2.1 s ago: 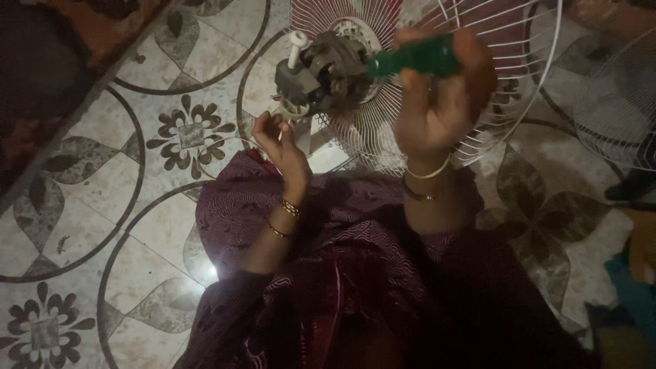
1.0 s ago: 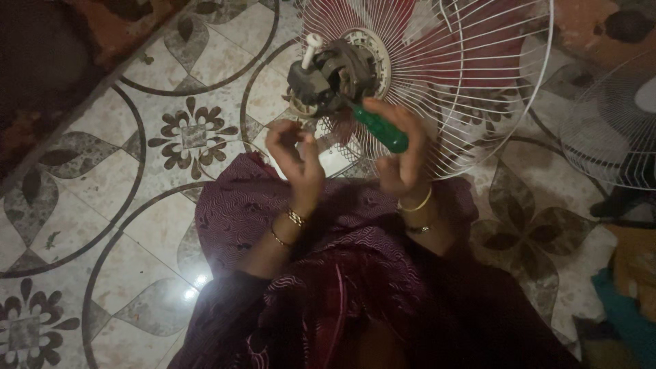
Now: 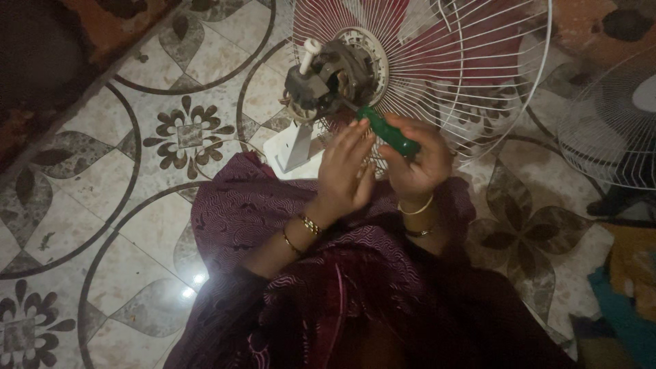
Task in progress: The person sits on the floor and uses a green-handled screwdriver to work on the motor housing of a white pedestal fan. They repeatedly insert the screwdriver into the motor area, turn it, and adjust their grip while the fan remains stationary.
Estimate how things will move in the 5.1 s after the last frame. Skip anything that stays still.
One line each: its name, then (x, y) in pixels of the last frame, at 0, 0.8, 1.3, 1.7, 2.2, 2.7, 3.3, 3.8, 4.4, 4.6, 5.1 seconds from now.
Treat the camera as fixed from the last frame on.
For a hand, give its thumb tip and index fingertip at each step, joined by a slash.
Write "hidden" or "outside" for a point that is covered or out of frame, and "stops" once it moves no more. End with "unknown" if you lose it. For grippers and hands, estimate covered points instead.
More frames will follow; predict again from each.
left hand: (371, 163)/(369, 134) (379, 163)/(379, 133) (365, 155)/(358, 129) (357, 143)/(331, 107) (355, 147)/(336, 110) (358, 152)/(349, 118) (375, 163)/(374, 130) (388, 139)/(384, 115) (377, 136)/(381, 104) stops
right hand: (382, 143)/(405, 123) (386, 150)/(400, 110) (377, 147)/(398, 119) (373, 145)/(394, 119) (380, 138)/(387, 113) (374, 134)/(390, 115) (384, 135)/(409, 116) (394, 136)/(403, 118) (388, 145)/(408, 121) (381, 152)/(403, 121) (378, 155)/(401, 121)

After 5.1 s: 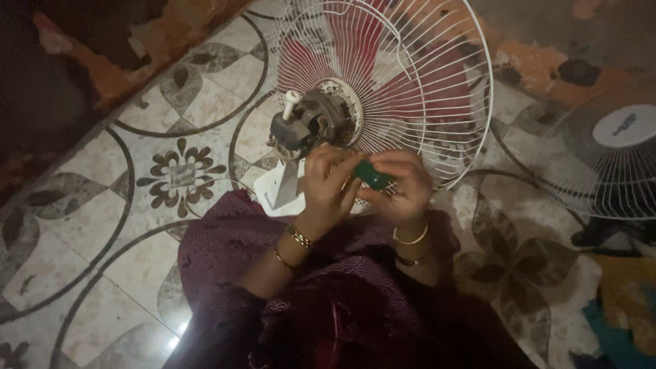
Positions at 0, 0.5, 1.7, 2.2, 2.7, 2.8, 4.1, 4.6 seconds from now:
left hand: (361, 175)/(360, 152) (364, 176)/(361, 154) (366, 171)/(365, 151) (361, 171)/(367, 147) (359, 174)/(359, 151) (359, 172)/(356, 150) (349, 173)/(322, 138) (342, 160)/(343, 146)
right hand: (359, 194)/(377, 163) (363, 186)/(372, 165) (368, 183)/(378, 161) (362, 184)/(373, 161) (345, 178)/(366, 153) (351, 179)/(365, 150) (355, 171)/(358, 147) (360, 185)/(377, 156)

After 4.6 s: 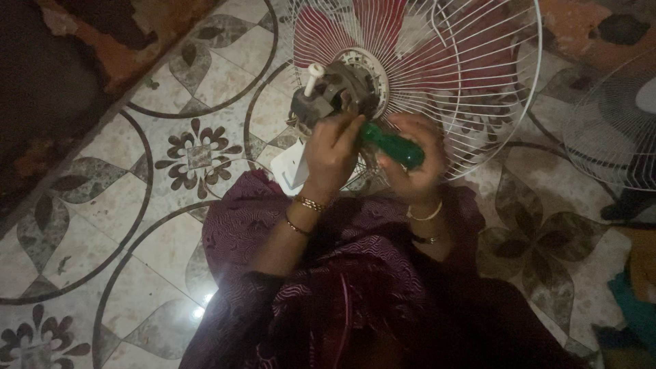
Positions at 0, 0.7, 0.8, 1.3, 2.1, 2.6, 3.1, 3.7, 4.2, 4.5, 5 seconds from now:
right hand: (380, 156)/(399, 124) (402, 169)/(408, 143) (404, 164)/(411, 142) (399, 164)/(410, 141) (403, 168)/(418, 139) (394, 172)/(415, 140) (395, 164)/(412, 138) (386, 160)/(415, 141) (388, 159)/(411, 140) (394, 161)/(404, 140) (397, 158)/(405, 138)

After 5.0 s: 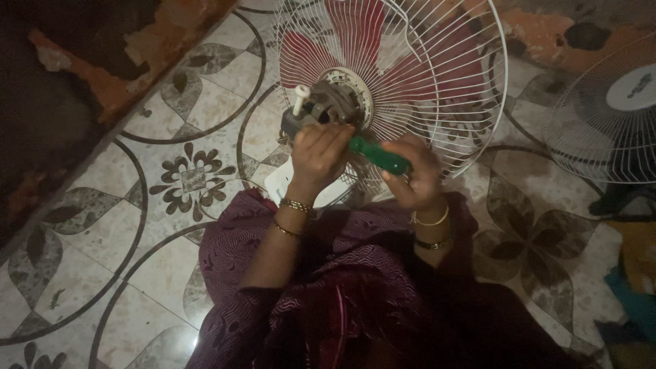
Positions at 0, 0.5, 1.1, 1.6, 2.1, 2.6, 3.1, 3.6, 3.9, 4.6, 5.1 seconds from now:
right hand: (382, 167)/(387, 148) (375, 171)/(387, 141) (373, 171)/(383, 145) (381, 167)/(405, 144) (372, 162)/(378, 132) (373, 168)/(381, 139) (370, 167)/(387, 140) (371, 166)/(391, 141) (375, 163)/(378, 141) stops

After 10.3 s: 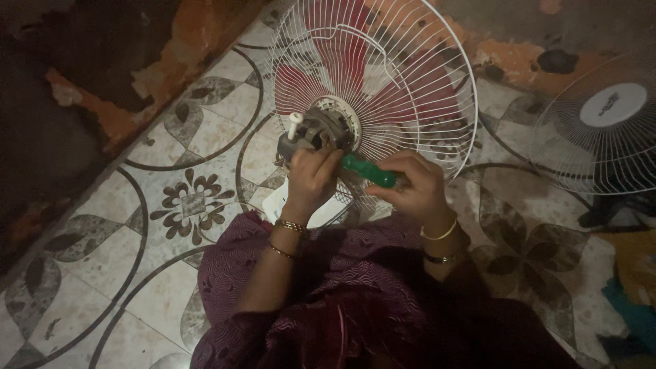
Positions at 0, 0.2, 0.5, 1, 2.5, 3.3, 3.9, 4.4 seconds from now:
green-handled screwdriver: (360, 167) (359, 167) (359, 166) (361, 164) (356, 157) (358, 160) (356, 165) (444, 168)
left hand: (337, 163)/(339, 151) (336, 165)/(339, 150) (335, 168)/(338, 150) (337, 164)/(339, 149) (335, 159)/(335, 140) (378, 204)/(339, 165) (309, 191)/(283, 179) (322, 189)/(286, 182)
right hand: (362, 187)/(375, 164) (371, 191)/(376, 168) (376, 189)/(381, 168) (375, 184)/(380, 161) (393, 180)/(398, 146) (375, 175)/(376, 148) (359, 174)/(361, 152) (499, 182)/(481, 162)

